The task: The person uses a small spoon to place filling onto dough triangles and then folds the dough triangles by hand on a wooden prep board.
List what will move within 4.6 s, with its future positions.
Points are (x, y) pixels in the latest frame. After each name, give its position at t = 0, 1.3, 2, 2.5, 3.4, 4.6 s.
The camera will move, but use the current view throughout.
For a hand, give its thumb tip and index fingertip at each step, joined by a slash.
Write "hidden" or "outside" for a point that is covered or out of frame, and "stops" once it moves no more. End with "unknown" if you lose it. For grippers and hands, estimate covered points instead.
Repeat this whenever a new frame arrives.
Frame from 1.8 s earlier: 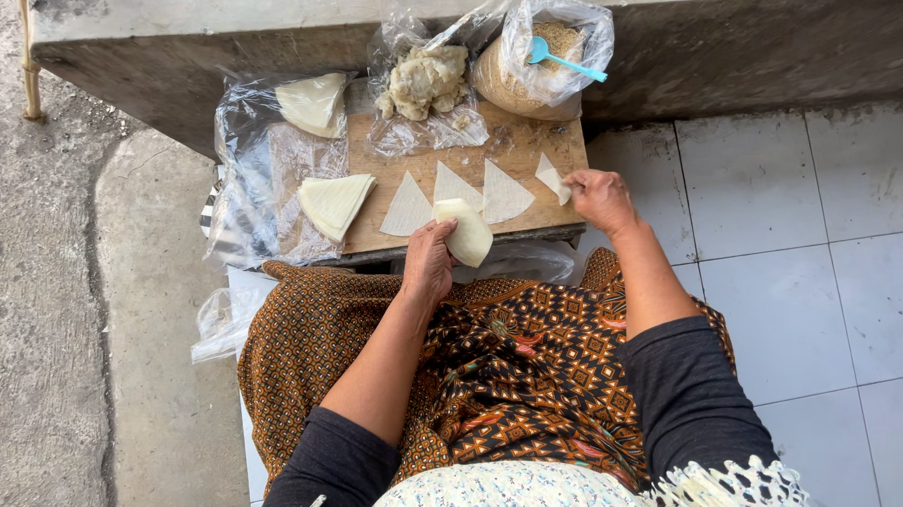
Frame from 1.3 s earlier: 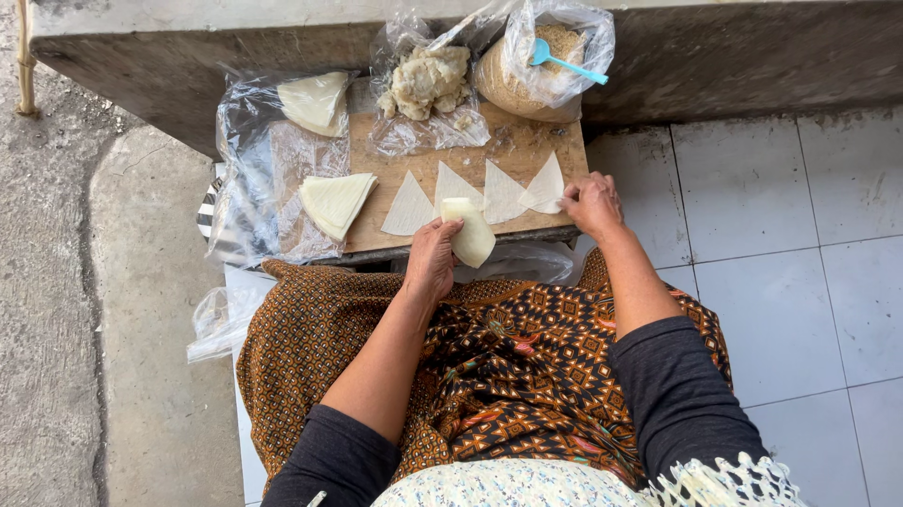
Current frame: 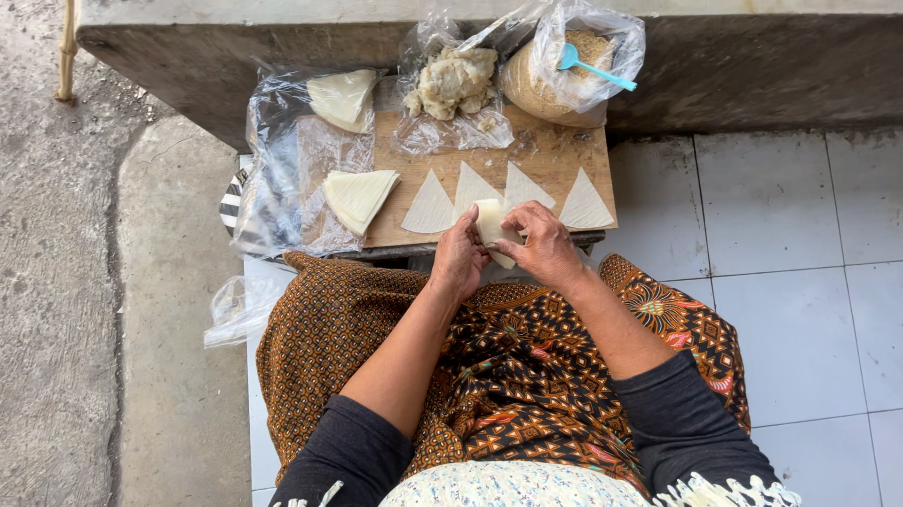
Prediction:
small stack of dough wrappers: (495, 231) (358, 181) (355, 186) (357, 183) (353, 191) (353, 191)
left hand: (469, 207)/(490, 219) (355, 182)/(349, 167) (349, 192)/(341, 176) (342, 186)/(337, 186) (426, 207)/(415, 193) (462, 220)/(452, 205)
right hand: (496, 246)/(507, 229) (556, 178)/(549, 175) (557, 180)/(556, 177) (574, 166)/(573, 162) (515, 152)/(485, 129) (536, 144)/(517, 147)

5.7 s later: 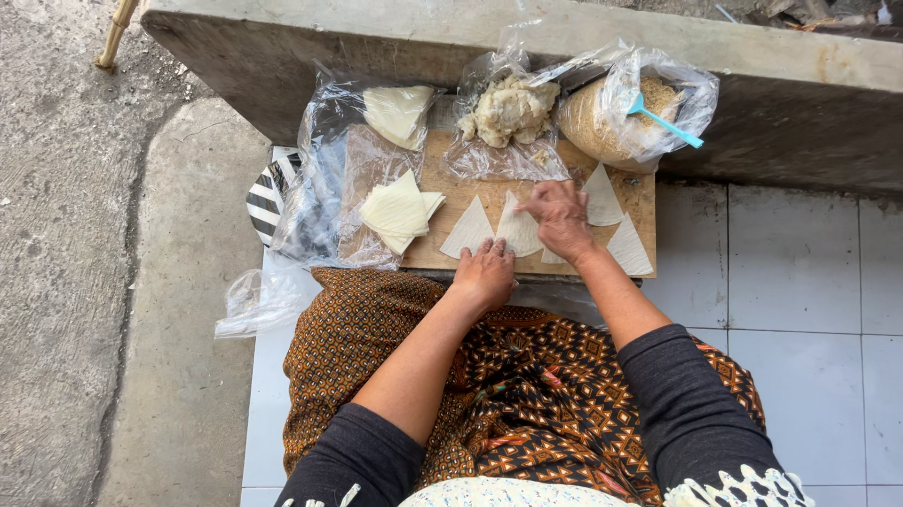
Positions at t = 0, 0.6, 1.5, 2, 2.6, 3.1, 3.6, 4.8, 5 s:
left hand: (512, 282)/(510, 249) (484, 275)/(476, 245) (482, 279)/(471, 252) (487, 273)/(482, 251) (520, 276)/(517, 262) (538, 289)/(545, 277) stops
right hand: (554, 212)/(525, 208) (576, 186)/(559, 180) (514, 223)/(479, 195) (581, 186)/(557, 163) (570, 190)/(556, 182) (580, 230)/(557, 207) (580, 234)/(556, 208) (577, 241)/(555, 213) (582, 237)/(556, 221)

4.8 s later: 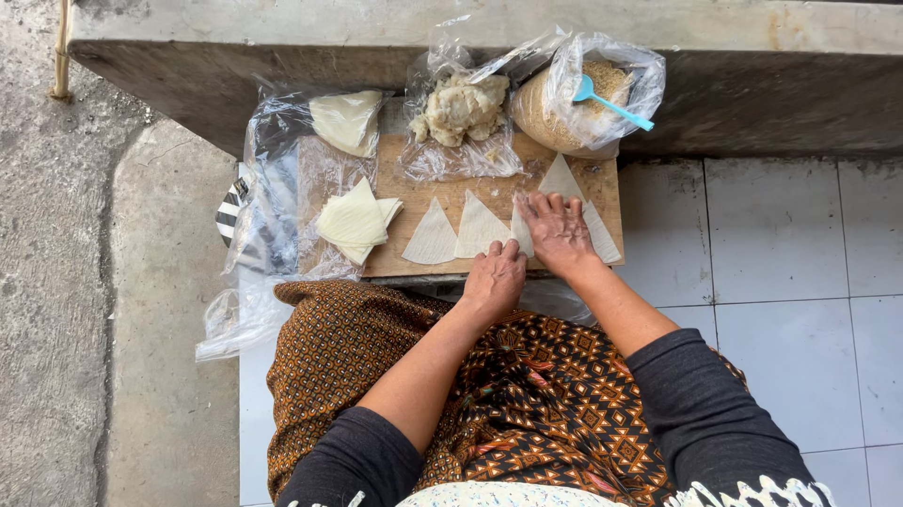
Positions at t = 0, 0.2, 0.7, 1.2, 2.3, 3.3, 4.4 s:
right hand: (548, 227)/(523, 201) (553, 222)/(526, 209) (533, 179)/(506, 156) (528, 182)/(506, 174) (606, 240)/(593, 206) (514, 178)/(495, 152) (603, 241)/(593, 207)

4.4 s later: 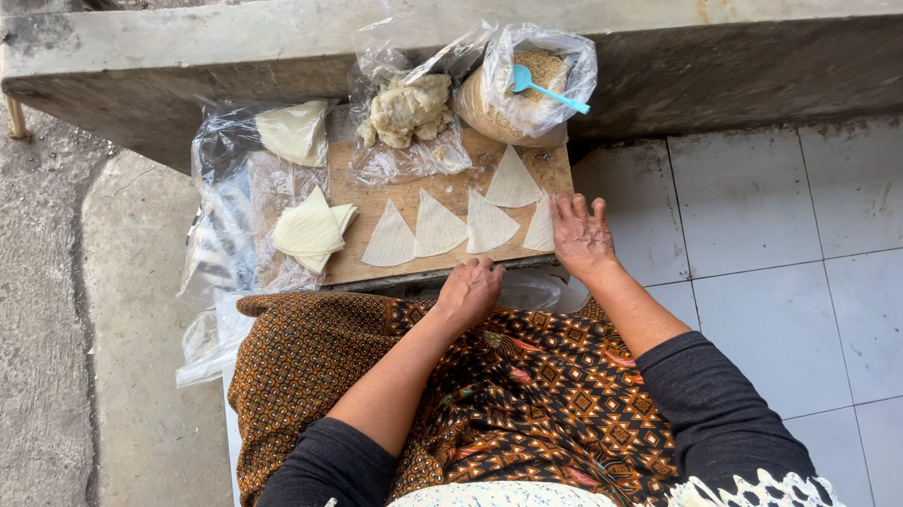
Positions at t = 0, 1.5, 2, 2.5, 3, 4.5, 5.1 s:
small blue plastic spoon: (543, 90) (543, 90) (546, 82) (544, 86) (577, 96) (584, 223) (534, 214)
left hand: (488, 289)/(496, 273) (483, 288)/(484, 269) (484, 284)/(475, 265) (482, 285)/(474, 264) (480, 285)/(472, 264) (479, 290)/(472, 270) (476, 290)/(469, 271)
right hand: (570, 228)/(557, 195) (565, 237)/(565, 240) (565, 94)/(564, 94) (560, 90)/(553, 84) (595, 109)/(589, 96) (607, 231)/(605, 226) (554, 220)/(545, 212)

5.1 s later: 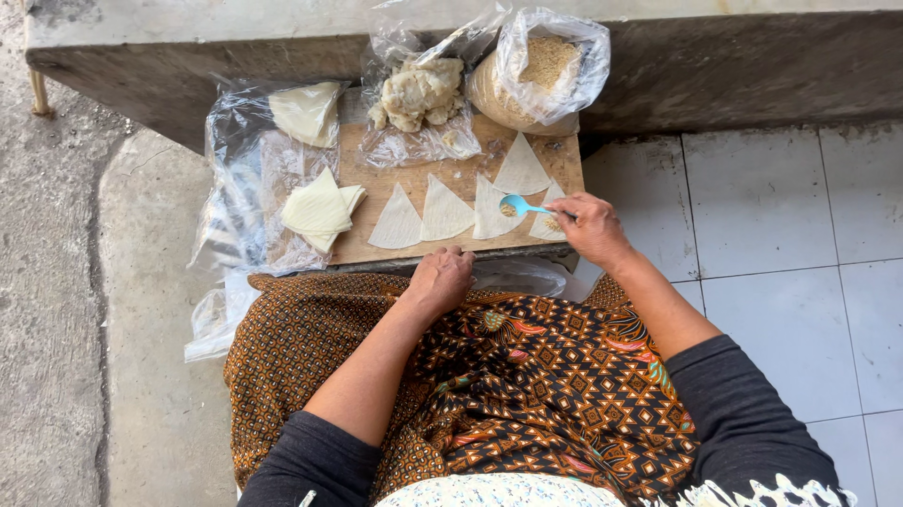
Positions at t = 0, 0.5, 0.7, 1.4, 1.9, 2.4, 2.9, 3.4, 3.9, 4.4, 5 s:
small blue plastic spoon: (535, 208) (522, 210) (557, 149) (558, 71) (567, 80) (551, 173) (538, 177) (559, 171) (556, 68) (574, 67) (494, 190)
left hand: (472, 283)/(466, 263) (471, 282)/(464, 264) (472, 281)/(464, 264) (473, 282)/(464, 264) (475, 283)/(466, 264) (475, 284)/(467, 266) (474, 284)/(467, 265) (473, 286)/(464, 267) (465, 280)/(456, 261) (462, 283)/(452, 262) (444, 278)/(431, 261)
right hand: (554, 215)/(546, 206) (549, 215)/(533, 210) (581, 161)/(574, 153) (579, 80)/(572, 74) (586, 90)/(582, 79) (567, 179)/(562, 169) (564, 186)/(555, 179) (574, 181)/(570, 174) (577, 61)/(569, 69) (595, 76)/(591, 68) (511, 194)/(502, 184)

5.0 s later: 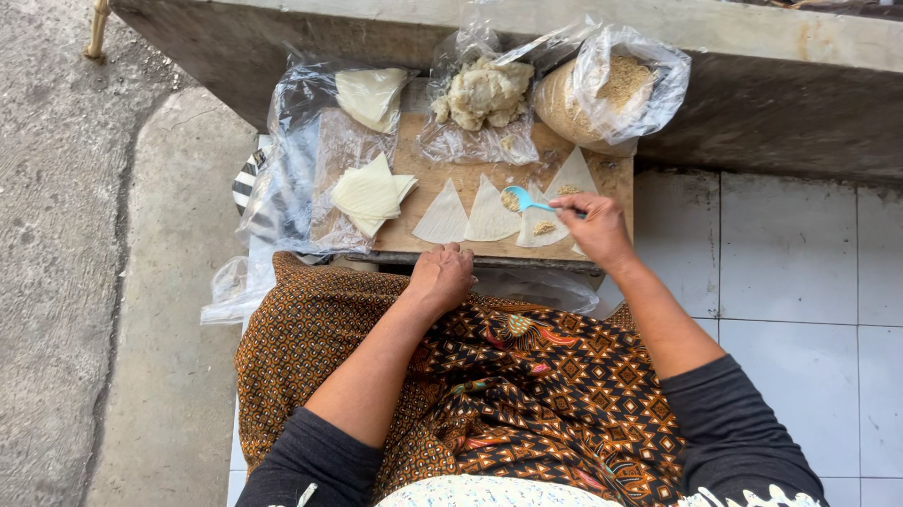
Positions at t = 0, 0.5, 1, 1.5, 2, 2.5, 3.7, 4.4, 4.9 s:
small blue plastic spoon: (540, 206) (515, 217) (515, 215) (523, 210) (475, 221) (463, 217) (627, 98) (657, 104) (475, 210)
left hand: (474, 284)/(462, 265) (468, 281)/(456, 261) (464, 280)/(451, 258) (452, 278)/(441, 255) (411, 253)/(409, 242) (414, 254)/(411, 242) (437, 256)/(419, 245) (438, 253)/(421, 240) (430, 245)/(414, 238)
right hand: (556, 212)/(550, 201) (542, 223)/(533, 219) (543, 222)/(536, 216) (543, 217)/(539, 212) (497, 226)/(490, 222) (486, 230)/(478, 220) (646, 101)/(640, 100) (678, 117)/(676, 104) (498, 215)/(490, 208)

